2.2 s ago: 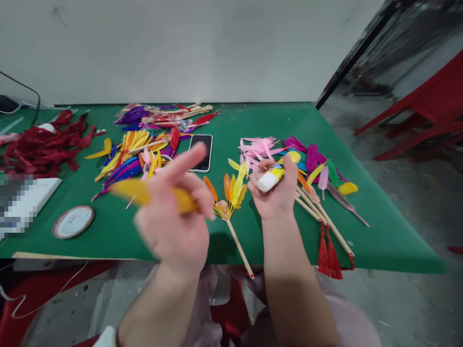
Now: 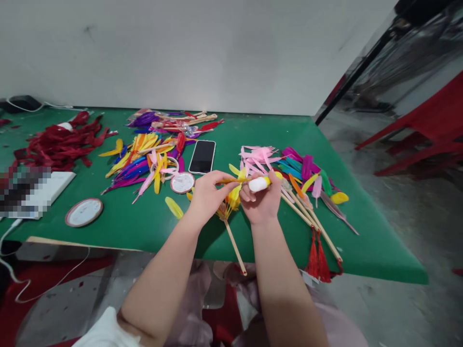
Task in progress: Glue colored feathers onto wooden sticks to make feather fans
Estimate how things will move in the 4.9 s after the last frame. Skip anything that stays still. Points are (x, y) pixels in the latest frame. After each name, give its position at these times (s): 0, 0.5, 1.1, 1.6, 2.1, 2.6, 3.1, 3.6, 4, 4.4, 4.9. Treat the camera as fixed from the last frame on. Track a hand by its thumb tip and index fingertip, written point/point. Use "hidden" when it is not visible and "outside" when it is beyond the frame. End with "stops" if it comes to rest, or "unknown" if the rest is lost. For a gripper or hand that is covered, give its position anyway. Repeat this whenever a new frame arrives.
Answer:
right hand: (275, 166)/(256, 179) (265, 166)/(248, 169) (270, 165)/(255, 179) (268, 165)/(254, 179) stops

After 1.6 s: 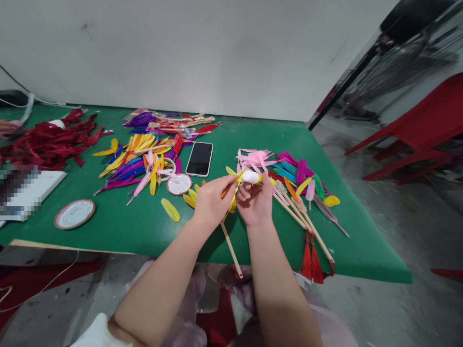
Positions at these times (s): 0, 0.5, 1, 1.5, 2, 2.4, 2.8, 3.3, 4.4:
right hand: (265, 168)/(251, 182) (266, 169)/(252, 182) (265, 169)/(252, 182) (266, 169)/(253, 183) (267, 169)/(254, 181) (265, 169)/(253, 181) (265, 170)/(254, 181) (264, 171)/(254, 181) (261, 175)/(254, 170)

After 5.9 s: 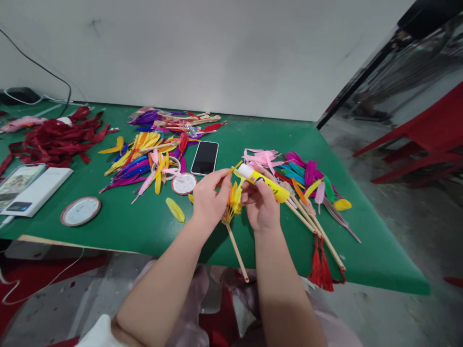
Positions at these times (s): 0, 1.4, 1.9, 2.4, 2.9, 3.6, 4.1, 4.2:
golden yellow feather: (226, 176) (242, 183) stops
left hand: (229, 177)/(233, 171) (240, 187)/(252, 177) (236, 183)/(248, 174) (238, 185)/(249, 176) (238, 186)/(248, 177) (239, 185)/(247, 178) (241, 185)/(243, 178) (240, 184)/(243, 175)
right hand: (259, 180)/(256, 166) (277, 175)/(265, 174) (276, 174)/(265, 174) (276, 176)/(266, 172) (275, 176)/(267, 173) (275, 176)/(268, 172) (274, 177)/(265, 171) (273, 176)/(264, 171)

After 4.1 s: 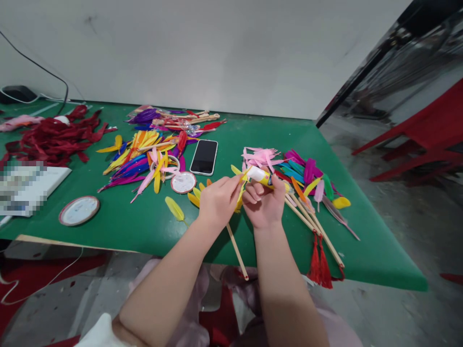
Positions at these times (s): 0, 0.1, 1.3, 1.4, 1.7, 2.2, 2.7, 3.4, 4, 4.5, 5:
left hand: (240, 184)/(243, 176) (239, 183)/(242, 173) (240, 186)/(244, 179) (240, 186)/(244, 178) (241, 187)/(245, 179) (237, 181)/(241, 172) (238, 182)/(242, 173) (242, 187)/(246, 179) (240, 185)/(242, 177) (243, 187)/(246, 180) (242, 188)/(245, 188)

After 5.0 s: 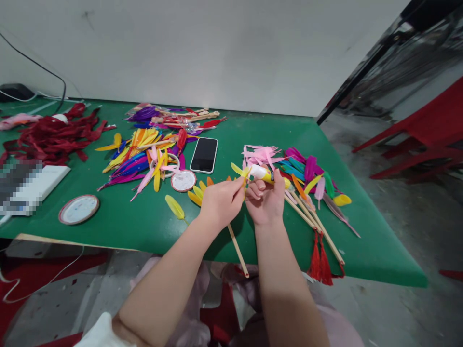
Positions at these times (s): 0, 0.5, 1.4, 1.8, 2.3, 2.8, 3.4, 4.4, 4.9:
yellow glue stick: (269, 177) (268, 177) (267, 178) (267, 178) (267, 177) (267, 177) (267, 177) (272, 178) (281, 171)
golden yellow feather: (245, 180) (243, 179) (242, 180) (242, 180) (243, 181) (243, 181) (243, 181) (235, 179) (224, 173)
left hand: (242, 186)/(245, 186) (242, 182)/(243, 175) (244, 183)/(242, 185) (243, 184)/(242, 186) (243, 186)/(243, 185) (244, 186)/(243, 187) (244, 187)/(243, 188) (243, 176)/(250, 183) (221, 162)/(236, 173)
right hand: (277, 166)/(263, 168) (276, 166)/(263, 167) (273, 168)/(261, 167) (273, 167)/(261, 167) (273, 167)/(261, 168) (272, 167)/(261, 168) (273, 166)/(260, 169) (283, 167)/(267, 171) (267, 187)/(285, 159)

